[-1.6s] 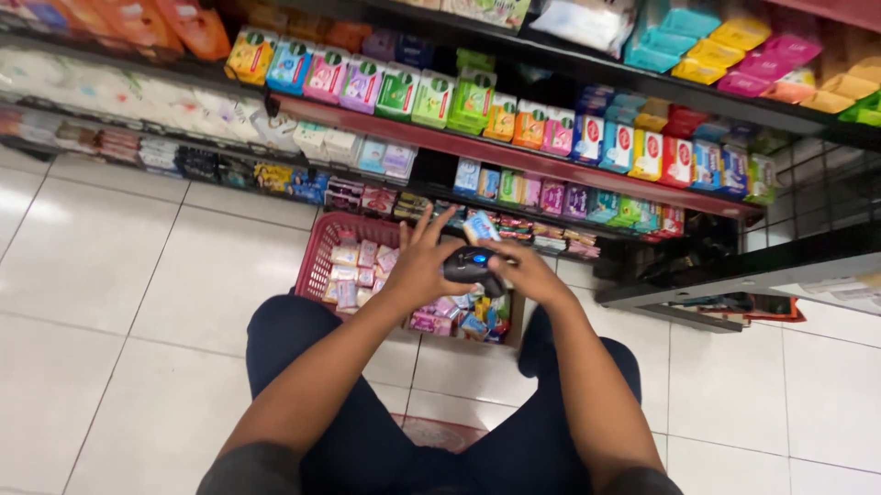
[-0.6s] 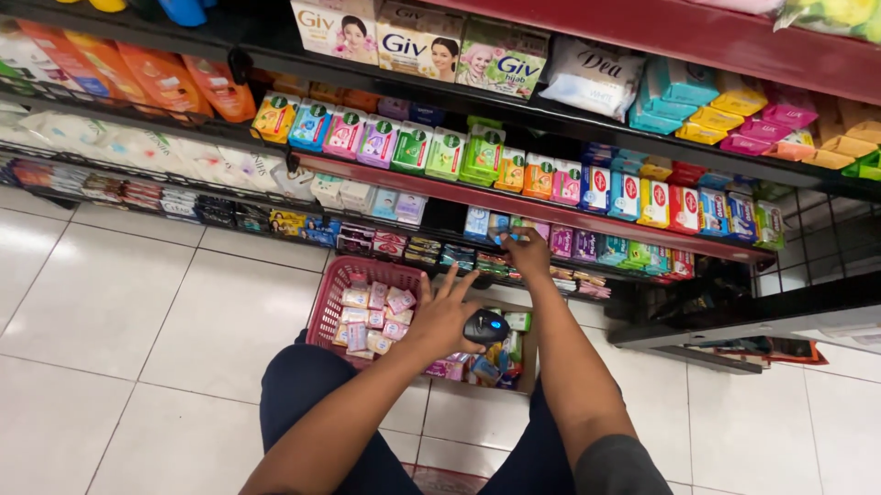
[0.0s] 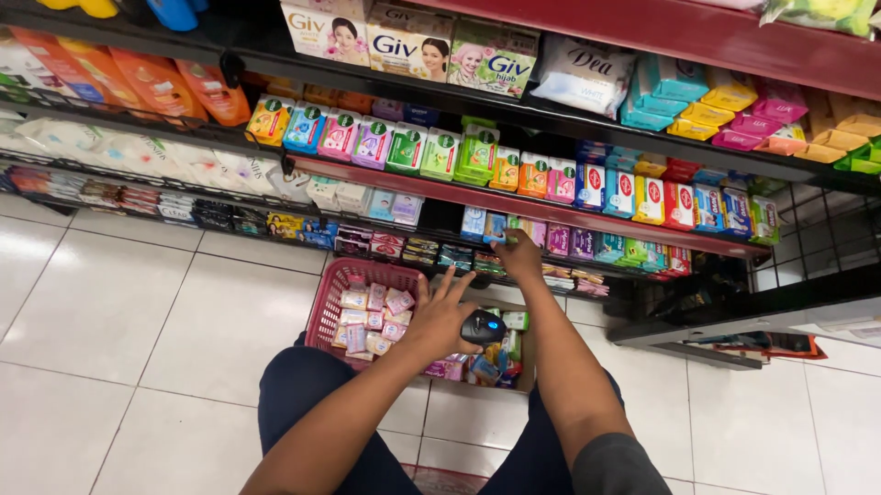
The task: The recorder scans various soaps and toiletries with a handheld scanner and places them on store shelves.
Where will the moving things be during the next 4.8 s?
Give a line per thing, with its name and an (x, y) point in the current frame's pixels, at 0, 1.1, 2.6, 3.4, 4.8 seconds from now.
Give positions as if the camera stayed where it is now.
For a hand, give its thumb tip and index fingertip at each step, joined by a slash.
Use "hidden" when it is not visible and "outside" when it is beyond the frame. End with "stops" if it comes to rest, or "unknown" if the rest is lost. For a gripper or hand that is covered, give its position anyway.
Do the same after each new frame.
black handheld barcode scanner: (482, 327) (481, 322) (500, 318) (491, 306) (475, 308)
bright pink Marina soap bar: hidden hidden hidden (429, 279) (470, 280)
left hand: (474, 354)/(473, 311) (476, 350)/(473, 306) (418, 352)/(417, 347) (423, 255)/(444, 271) (483, 313)/(473, 272)
right hand: (491, 243)/(505, 233) (485, 251)/(499, 222) (499, 321)/(519, 318) (487, 325)/(501, 302) (485, 311)/(473, 301)

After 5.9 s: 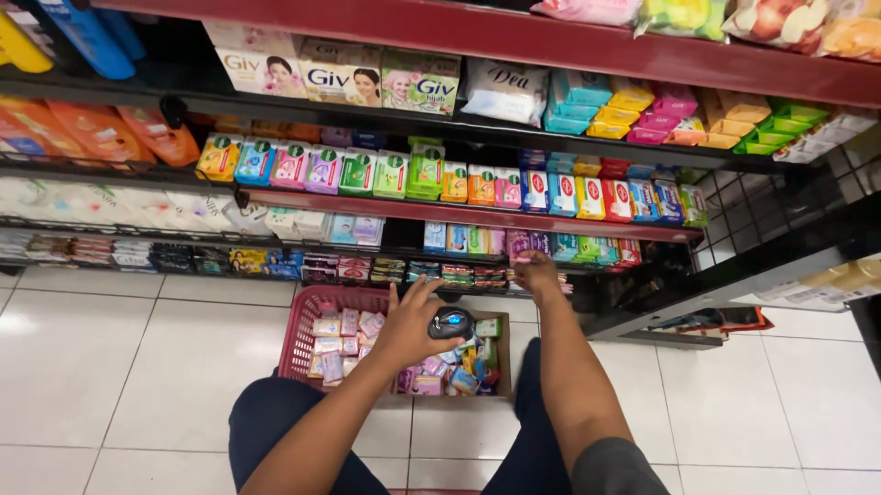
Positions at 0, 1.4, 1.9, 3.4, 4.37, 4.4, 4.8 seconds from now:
black handheld barcode scanner: (450, 323) (449, 327) (450, 328) (454, 303) (475, 318) (474, 318) (477, 305)
bright pink Marina soap bar: (520, 249) (517, 242) (510, 233) stops
left hand: (460, 345)/(443, 311) (457, 349)/(445, 313) (458, 350)/(445, 314) (461, 319)/(447, 286) (425, 376)/(412, 373) (425, 376)/(411, 374) (420, 352)/(424, 338)
right hand: (513, 266)/(520, 255) (488, 264)/(498, 247) (482, 256)/(503, 241) (474, 328)/(465, 313) (498, 337)/(492, 320) (498, 337)/(492, 320) (497, 325)/(497, 307)

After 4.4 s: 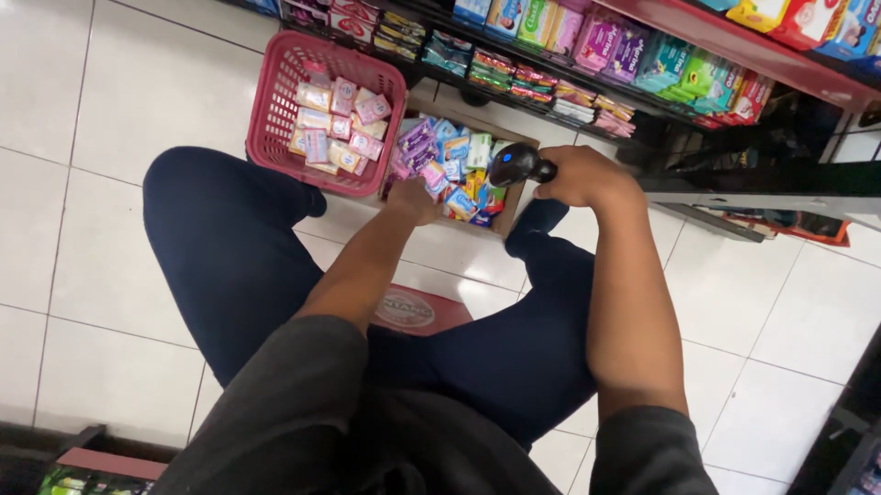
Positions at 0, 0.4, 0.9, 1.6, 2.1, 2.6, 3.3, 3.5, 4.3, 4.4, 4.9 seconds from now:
black handheld barcode scanner: (516, 164) (527, 150) (528, 157) (509, 154) (489, 170) (502, 151) (493, 154) (494, 159) (489, 162) stops
light pink soap bar: hidden (447, 156) (408, 96) (423, 111) (459, 138) (523, 115) (619, 54) (617, 56) (620, 42) (619, 41) (587, 38)
left hand: (438, 205)/(422, 197) (438, 182)/(446, 166) (433, 78)/(421, 79) (460, 77)/(462, 64) (492, 128)/(491, 109) (492, 185)/(496, 132) (480, 186)/(490, 126) (481, 189)/(490, 129) (474, 192)/(486, 134) stops
right hand: (539, 197)/(539, 171) (545, 185)/(553, 160) (540, 192)/(542, 156) (529, 187)/(529, 152) (502, 206)/(488, 166) (514, 185)/(519, 126) (582, 83)/(595, 48) (576, 88)/(595, 52) (555, 96)/(590, 48) stops

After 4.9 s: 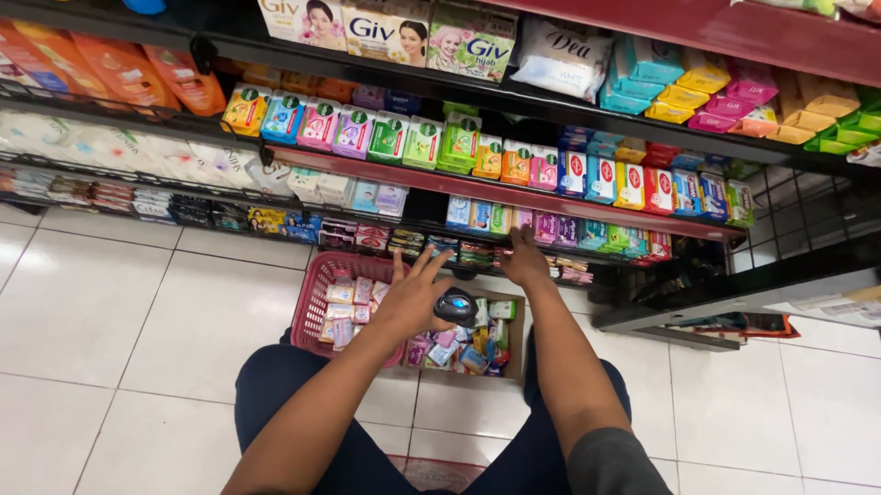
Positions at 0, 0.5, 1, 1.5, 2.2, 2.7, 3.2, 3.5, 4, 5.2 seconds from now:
black handheld barcode scanner: (456, 307) (457, 291) (479, 302) (476, 303) (472, 272) (463, 283) (455, 309) (449, 302) (459, 293) (450, 295)
bright pink Marina soap bar: hidden hidden hidden hidden (412, 267) (396, 278) (406, 268) (423, 276) (455, 272) (539, 229)
left hand: (448, 332)/(451, 288) (459, 318)/(450, 274) (405, 347)/(402, 342) (397, 346)/(394, 344) (410, 264)/(410, 235) (404, 248)/(417, 236) (413, 245)/(406, 240) (438, 264)/(428, 261) (461, 320)/(450, 276) (454, 319)/(449, 278)
right hand: (499, 254)/(514, 225) (484, 327)/(466, 295) (500, 317)/(494, 301) (499, 318)/(494, 304) (497, 297)/(491, 270) (481, 302)/(469, 274) (483, 324)/(455, 302) (476, 324)/(449, 303) (479, 314)/(465, 292) (536, 245)/(547, 232)

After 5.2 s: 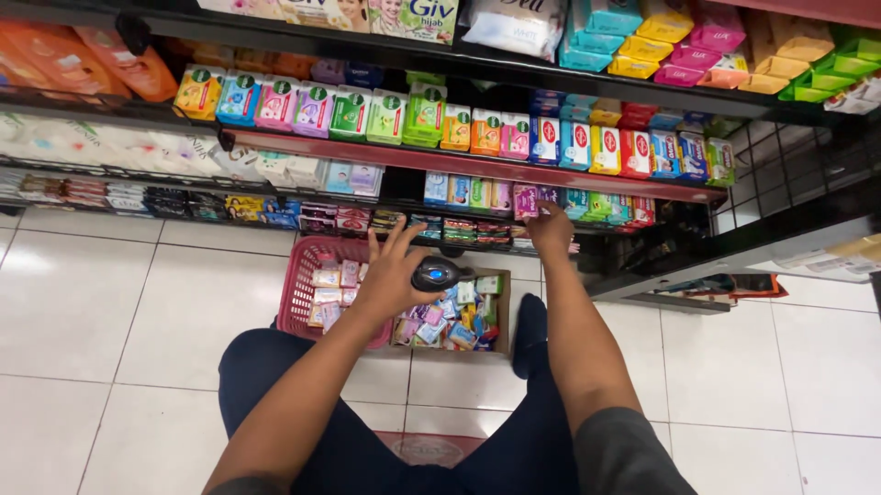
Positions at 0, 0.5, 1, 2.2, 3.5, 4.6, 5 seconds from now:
black handheld barcode scanner: (435, 275) (437, 276) (436, 275) (445, 279) (467, 251) (442, 285) (439, 276)
light pink soap bar: hidden hidden hidden hidden (408, 268) (402, 240) (420, 243)
left hand: (440, 299)/(433, 258) (441, 301)/(433, 258) (440, 301)/(431, 260) (451, 305)/(445, 260) (413, 253)/(419, 245) (412, 233)/(407, 218) (435, 248)/(427, 237)
right hand: (526, 219)/(537, 205) (520, 225)/(522, 204) (515, 229)/(520, 199) (469, 305)/(451, 282) (485, 272)/(483, 247) (464, 299)/(443, 275) (458, 299)/(437, 272)

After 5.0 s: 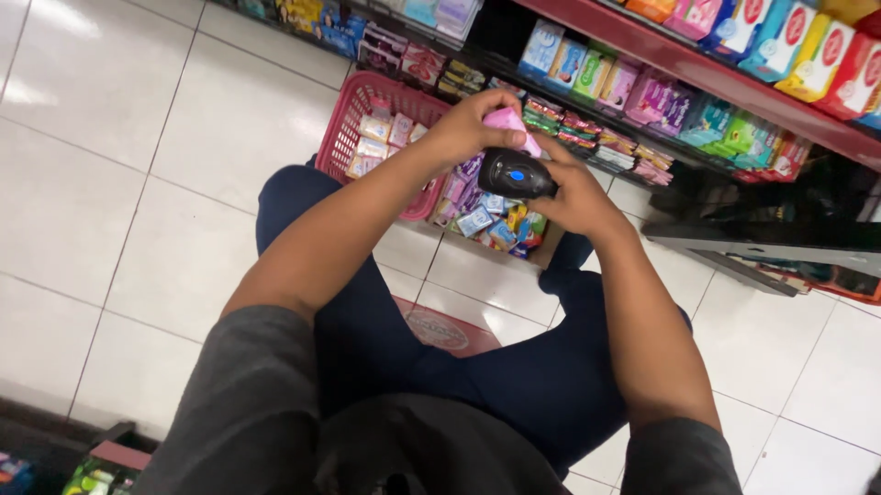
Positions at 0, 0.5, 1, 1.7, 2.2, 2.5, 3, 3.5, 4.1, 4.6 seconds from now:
black handheld barcode scanner: (516, 175) (538, 157) (517, 149) (511, 156) (510, 158) (513, 158) (515, 162) (520, 154) (543, 204) (544, 198)
light pink soap bar: (511, 129) (539, 126) (582, 108) (607, 102) (610, 98) (616, 96) stops
left hand: (524, 141)/(518, 122) (533, 199)/(561, 98) (506, 175)/(525, 126) (504, 183)/(519, 136) (501, 184)/(517, 139) (501, 185)/(517, 140) (503, 187)/(519, 142) (511, 187)/(528, 134) (455, 214)/(460, 210) (471, 223)/(466, 197)
right hand: (529, 208)/(516, 170) (541, 186)/(538, 146) (569, 153)/(577, 118) (581, 139)/(617, 110) (576, 148)/(595, 121) (577, 151)/(605, 107) (571, 150)/(605, 104) (581, 129)/(584, 101) (532, 202)/(563, 205) (537, 194)/(561, 204)

